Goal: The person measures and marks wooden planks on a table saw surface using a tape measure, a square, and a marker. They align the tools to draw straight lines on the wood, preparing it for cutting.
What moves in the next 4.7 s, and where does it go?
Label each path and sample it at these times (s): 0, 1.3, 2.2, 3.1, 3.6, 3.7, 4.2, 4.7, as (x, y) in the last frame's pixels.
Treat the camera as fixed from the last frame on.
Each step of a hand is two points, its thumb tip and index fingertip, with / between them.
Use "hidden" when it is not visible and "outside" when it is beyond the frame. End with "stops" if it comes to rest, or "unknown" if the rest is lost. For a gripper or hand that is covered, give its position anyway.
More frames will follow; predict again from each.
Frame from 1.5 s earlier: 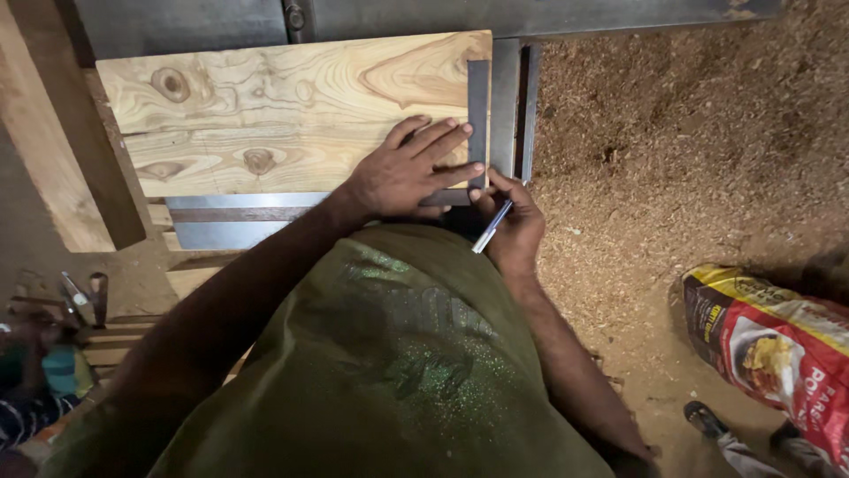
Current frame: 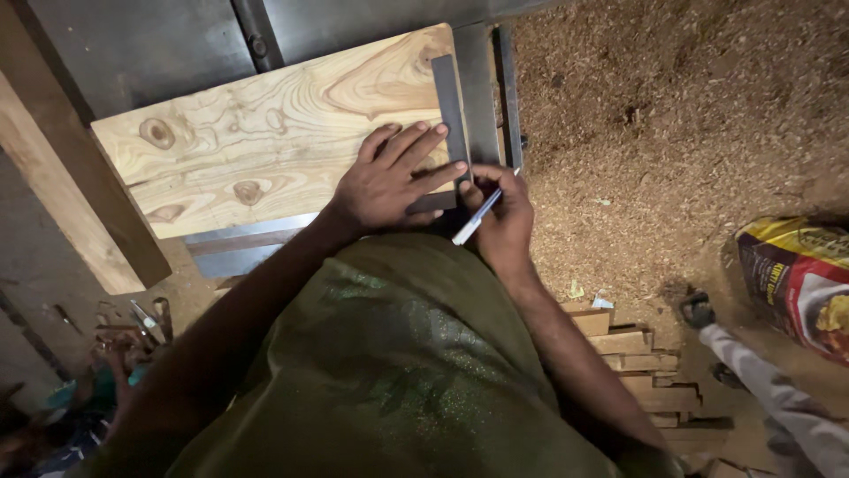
metal try square: (452, 129) (448, 126) (452, 116) (452, 133) (448, 124) (450, 125) (484, 129) (445, 51)
blue and white pen: (480, 214) (491, 233) (465, 151) (524, 159) (480, 203) (480, 203) (514, 209) (520, 206)
left hand: (443, 215)/(460, 165) (437, 210)/(457, 162) (438, 213)/(436, 168) (434, 213)/(457, 164) (431, 212)/(454, 161) (431, 212)/(453, 160) (427, 188)/(450, 159) outside
right hand: (467, 187)/(478, 168) (472, 202)/(474, 181) (457, 118)/(468, 109) (501, 128)/(500, 124) (460, 177)/(477, 180) (460, 177)/(477, 181) (485, 177)/(496, 179) (499, 173)/(510, 177)

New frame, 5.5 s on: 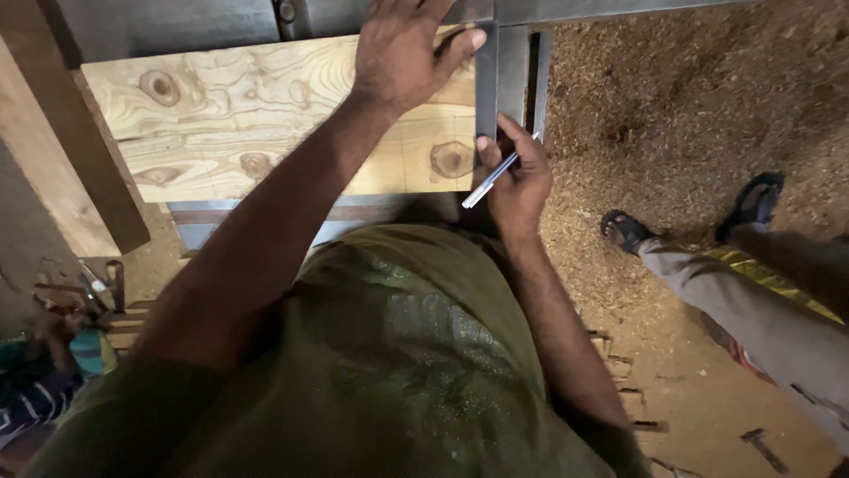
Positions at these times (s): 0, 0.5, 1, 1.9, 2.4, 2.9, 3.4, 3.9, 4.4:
metal try square: (486, 86) (482, 83) (478, 84) (480, 86) (478, 84) (474, 82) (477, 92) (467, 81) (469, 80)
blue and white pen: (494, 178) (492, 175) (505, 186) (497, 177) (486, 167) (509, 179) (501, 186) (529, 187) (541, 209)
left hand: (480, 39)/outside (478, 40)/outside (476, 40)/outside (477, 42)/outside (475, 42)/outside (465, 35)/outside (469, 34)/outside (457, 16)/outside (453, 168)/(448, 155)
right hand: (480, 142)/(497, 117) (479, 141)/(492, 116) (492, 151)/(498, 145) (485, 143)/(500, 119) (473, 136)/(489, 115) (494, 151)/(505, 139) (488, 154)/(501, 144) (527, 154)/(526, 152) (517, 168)/(499, 165)

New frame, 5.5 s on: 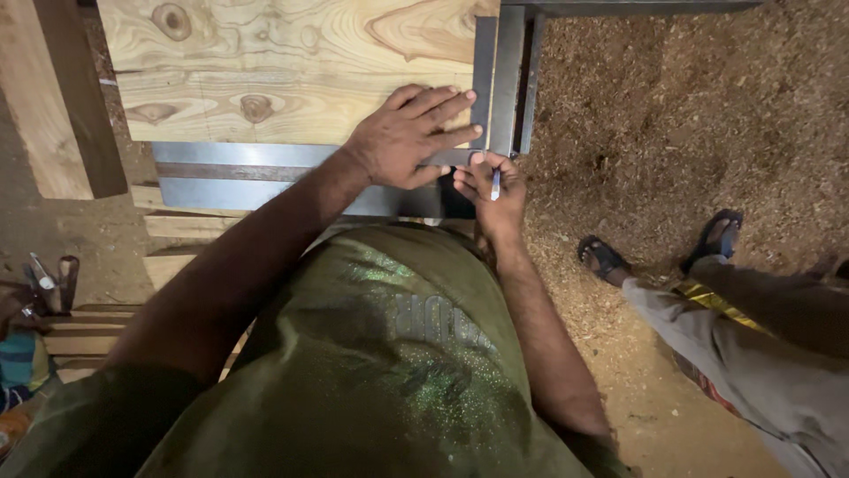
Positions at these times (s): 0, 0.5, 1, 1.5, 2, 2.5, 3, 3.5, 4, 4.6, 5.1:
blue and white pen: (496, 182) (496, 184) (493, 182) (495, 184) (517, 195) (490, 148) (536, 169) (528, 158) (524, 173) (524, 180) (519, 182)
right hand: (478, 157)/(477, 157) (479, 158)/(479, 157) (476, 154)/(474, 157) (476, 155)/(472, 159) (504, 166)/(498, 165) (493, 107)/(499, 94) (514, 140)/(507, 130) (500, 133)/(502, 130) (495, 146)/(495, 143) (496, 154)/(497, 151) (492, 157)/(494, 155)

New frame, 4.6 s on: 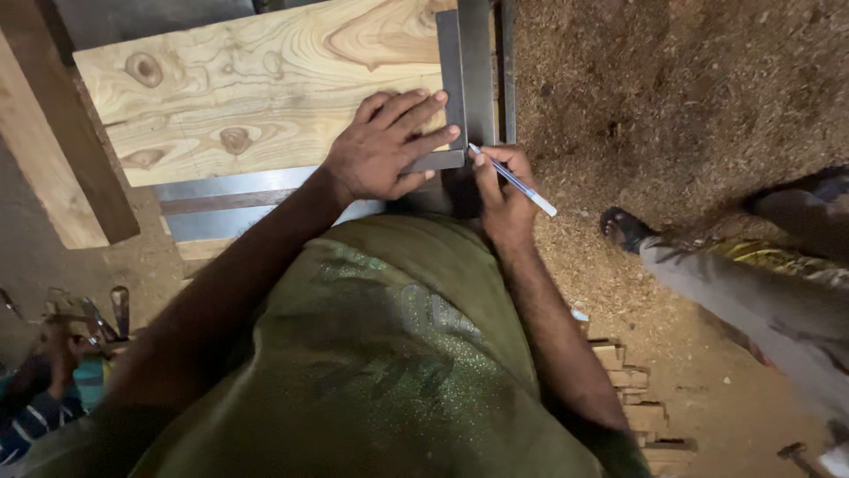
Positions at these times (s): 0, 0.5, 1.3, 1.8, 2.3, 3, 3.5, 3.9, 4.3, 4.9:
metal try square: (452, 90) (450, 89) (451, 89) (452, 92) (454, 92) (451, 91) (442, 75) (331, 81) (324, 113) (326, 107)
blue and white pen: (513, 181) (509, 184) (507, 143) (512, 141) (514, 139) (506, 199) (527, 208) (529, 211) (512, 212) (484, 164)
left hand: (429, 175)/(453, 129) (430, 176)/(452, 130) (431, 176)/(453, 131) (432, 178)/(452, 133) (432, 179)/(453, 134) (427, 175)/(452, 130) (417, 159)/(423, 121) (326, 151)/(308, 129) (334, 187)/(308, 168) (323, 175)/(311, 159)
right hand: (480, 157)/(483, 154) (477, 161)/(479, 158) (476, 125)/(476, 118) (477, 119)/(481, 117) (478, 118)/(482, 114) (475, 185)/(479, 180) (494, 197)/(497, 193) (497, 201)/(499, 200) (495, 188)/(491, 176) (466, 145)/(483, 118)

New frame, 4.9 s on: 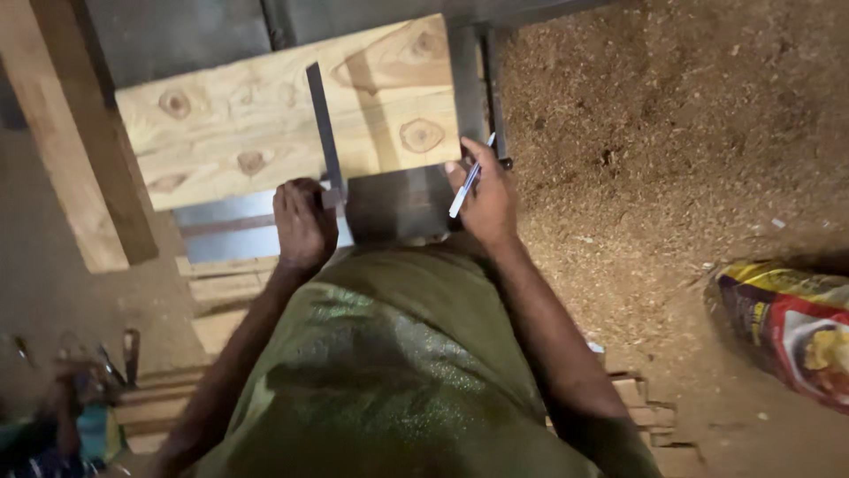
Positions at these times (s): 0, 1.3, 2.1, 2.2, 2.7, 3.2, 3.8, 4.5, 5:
metal try square: (325, 137) (344, 126) (355, 133) (407, 116) (457, 85) (476, 125) (441, 100) (425, 99) (428, 99)
blue and white pen: (468, 182) (508, 170) (423, 153) (446, 151) (499, 122) (516, 174) (473, 145) stops
left hand: (322, 198)/(311, 182) (337, 186)/(324, 160) (321, 219)/(305, 183) (302, 211)/(292, 188) (230, 187)/(206, 175) (212, 164)/(199, 149) (333, 141)/(312, 94) (405, 177)/(422, 121) (410, 183)/(426, 125)
right hand: (451, 165)/(465, 141) (483, 161)/(475, 164) (402, 175)/(409, 184) (420, 171)/(429, 181) (469, 176)/(486, 184) (465, 197)/(482, 202) (449, 148)/(449, 165) (439, 153)/(434, 158) (440, 154)/(433, 162)

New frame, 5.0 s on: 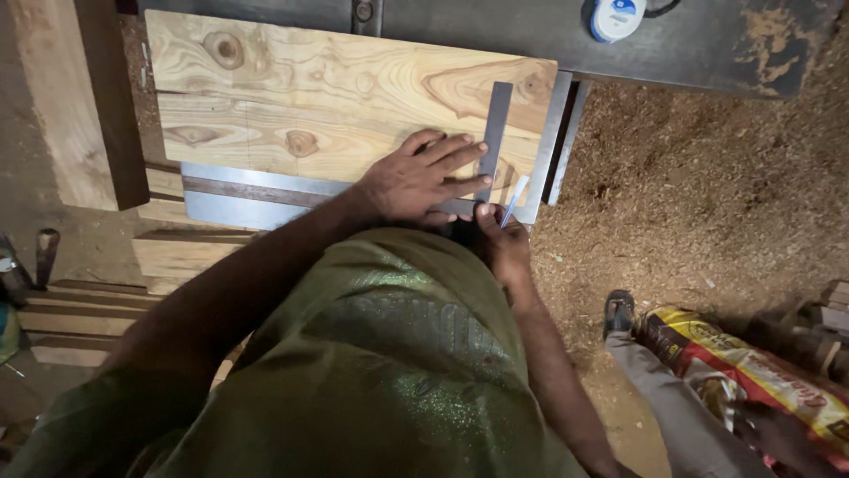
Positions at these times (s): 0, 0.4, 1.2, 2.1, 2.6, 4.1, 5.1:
metal try square: (492, 150) (492, 148) (535, 143) (497, 122) stops
blue and white pen: (513, 202) (513, 200) (579, 216) (571, 247) (524, 209) (515, 203) (537, 124)
left hand: (449, 226)/(486, 180) (451, 225)/(488, 181) (467, 170)/(501, 140) (502, 80)/(491, 50) (504, 73)/(495, 45) (504, 78)/(494, 39) (502, 79)/(488, 45)
right hand: (485, 205)/(471, 205) (485, 207)/(474, 203) (529, 220)/(513, 214) (555, 219)/(539, 214) (506, 186)/(513, 183) (503, 178)/(511, 174) (519, 97)/(524, 96)

